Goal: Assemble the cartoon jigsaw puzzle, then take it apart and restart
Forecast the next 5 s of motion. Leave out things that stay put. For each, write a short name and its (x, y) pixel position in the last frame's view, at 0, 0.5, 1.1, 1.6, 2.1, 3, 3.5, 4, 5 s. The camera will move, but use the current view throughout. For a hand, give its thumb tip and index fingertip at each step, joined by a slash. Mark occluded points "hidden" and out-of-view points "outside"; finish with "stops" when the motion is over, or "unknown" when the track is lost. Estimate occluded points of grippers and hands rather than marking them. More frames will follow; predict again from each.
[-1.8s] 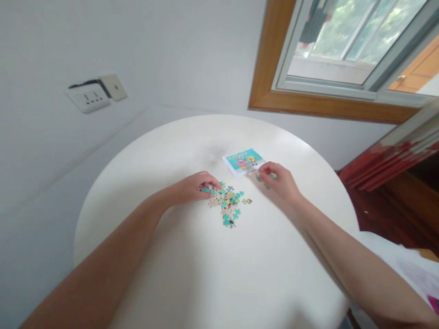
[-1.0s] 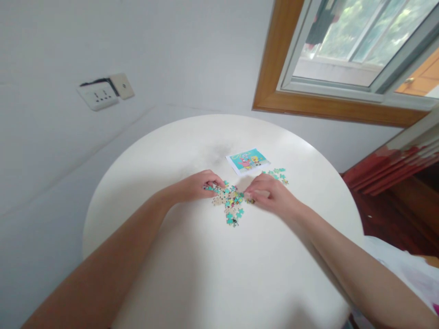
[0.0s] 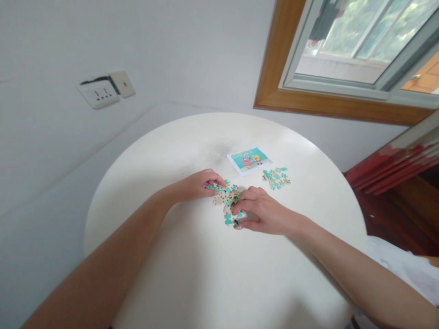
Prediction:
teal and black jigsaw piece: (236, 223) (255, 227) (268, 182) hidden hidden hidden hidden hidden hidden
small jigsaw piece: hidden hidden hidden hidden (226, 196) (276, 174) (271, 170) hidden hidden
small jigsaw piece: hidden hidden hidden hidden hidden hidden hidden (224, 200) (279, 170)
left hand: (220, 193)/(224, 187) (220, 193)/(224, 188) (220, 193)/(224, 188) (217, 194)/(224, 186) (214, 194)/(223, 188) (208, 202)/(216, 197) (208, 202)/(214, 198) (211, 200)/(210, 202) (218, 187)/(220, 187)
right hand: (238, 230)/(234, 218) (260, 231)/(258, 230) (273, 185)/(271, 184) (238, 202)/(232, 196) (229, 203)/(225, 200) (275, 174)/(274, 176) (272, 171)/(269, 171) (230, 207)/(222, 202) (281, 171)/(278, 171)

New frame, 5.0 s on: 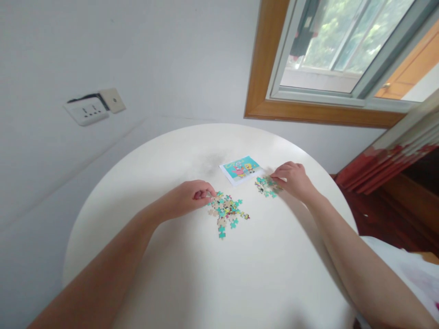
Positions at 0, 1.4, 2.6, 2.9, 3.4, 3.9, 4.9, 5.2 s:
small jigsaw piece: hidden hidden (224, 199) (236, 193) (273, 176) hidden hidden hidden
left hand: (212, 199)/(214, 199) (206, 208)/(214, 207) (219, 200)/(217, 208) (214, 195)/(213, 199) (213, 196)/(213, 199) (209, 210)/(212, 209) (205, 213)/(214, 214) (203, 204)/(214, 208)
right hand: (274, 178)/(271, 179) (229, 206)/(220, 202) (229, 202)/(225, 204) (239, 193)/(235, 196) (275, 176)/(272, 178) (250, 190)/(244, 190) (229, 212)/(225, 213) (233, 214)/(222, 215)

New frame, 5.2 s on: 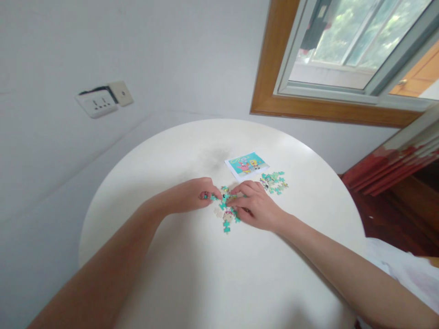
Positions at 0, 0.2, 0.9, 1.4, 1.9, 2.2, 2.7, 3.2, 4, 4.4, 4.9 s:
teal jigsaw piece: hidden hidden (225, 208) (267, 174) (268, 170) hidden hidden hidden hidden hidden hidden
teal jigsaw piece: hidden hidden hidden hidden hidden hidden hidden (231, 202) (275, 170) hidden hidden
left hand: (209, 197)/(218, 202) (211, 199)/(219, 203) (211, 201)/(217, 201) (211, 190)/(215, 191) (208, 191)/(213, 191) (205, 199)/(208, 193) (205, 199)/(206, 199) (226, 201)/(224, 204) (211, 183)/(213, 185) (205, 197)/(210, 192) (206, 198)/(209, 194)
right hand: (237, 209)/(227, 209) (233, 209)/(225, 206) (224, 212)/(225, 207) (269, 174)/(266, 176) (270, 171)/(267, 172) (245, 194)/(240, 194) (239, 199)/(233, 198) (233, 201)/(231, 203) (274, 168)/(277, 174) (250, 190)/(250, 193) (250, 192)/(248, 194)

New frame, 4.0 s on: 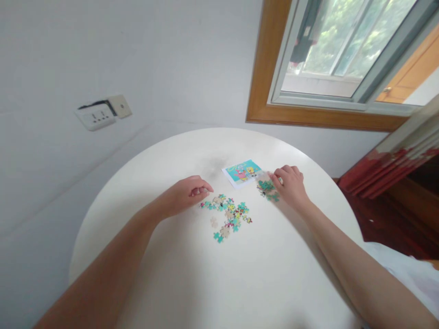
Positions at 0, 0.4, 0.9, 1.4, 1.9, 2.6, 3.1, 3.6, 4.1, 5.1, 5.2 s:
pale jigsaw piece: hidden hidden hidden hidden hidden (215, 201) (231, 207) (233, 207) (238, 199) (273, 183) (272, 183)
left hand: (208, 193)/(211, 194) (203, 207)/(207, 202) (204, 208)/(207, 203) (202, 209)/(207, 206) (206, 200)/(207, 200) (217, 202)/(212, 203) (229, 206)/(225, 211) (231, 207)/(226, 213) (230, 208)/(226, 212) (216, 197)/(214, 199) (216, 196)/(214, 200)
right hand: (270, 175)/(273, 181) (247, 198)/(247, 201) (247, 200)/(246, 202) (247, 200)/(246, 203) (246, 200)/(245, 204) (246, 201)/(244, 205) (237, 210)/(233, 210) (237, 211)/(236, 210) (241, 200)/(237, 203) (279, 186)/(275, 189) (278, 185)/(274, 187)

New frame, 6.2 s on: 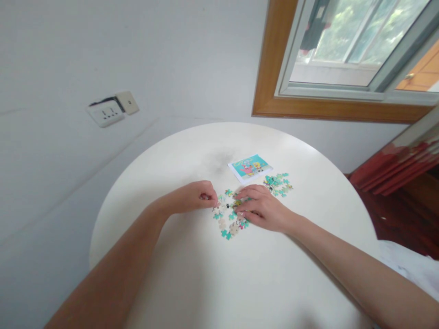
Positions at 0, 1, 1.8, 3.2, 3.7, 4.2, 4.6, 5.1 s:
small jigsaw piece: hidden (236, 206) (275, 175) hidden hidden hidden hidden hidden
small jigsaw piece: hidden hidden hidden (230, 201) (228, 202) (247, 185) (273, 174) hidden
left hand: (218, 204)/(213, 206) (221, 199)/(219, 198) (220, 199)/(219, 199) (220, 202)/(221, 200) (221, 202)/(222, 202) (221, 199)/(222, 199) stops
right hand: (241, 215)/(235, 214) (238, 208)/(233, 207) (277, 175)/(274, 176) (235, 205)/(230, 200) (232, 207)/(227, 200) (251, 186)/(250, 187) (276, 174)/(275, 177) (254, 195)/(243, 191)

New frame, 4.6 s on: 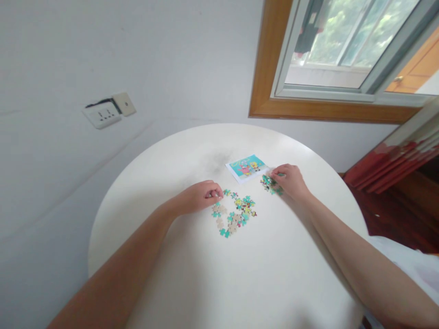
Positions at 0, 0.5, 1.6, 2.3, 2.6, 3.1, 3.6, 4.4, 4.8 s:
small jigsaw piece: hidden hidden (226, 197) (225, 201) (226, 202) (228, 203) (229, 203) (273, 169) hidden
right hand: (273, 173)/(272, 177) (251, 194)/(241, 190) (232, 205)/(227, 197) (233, 205)/(230, 204) (233, 205)/(228, 202) (233, 206)/(231, 202) (235, 202)/(234, 200) (274, 171)/(272, 172) (252, 197)/(242, 194)

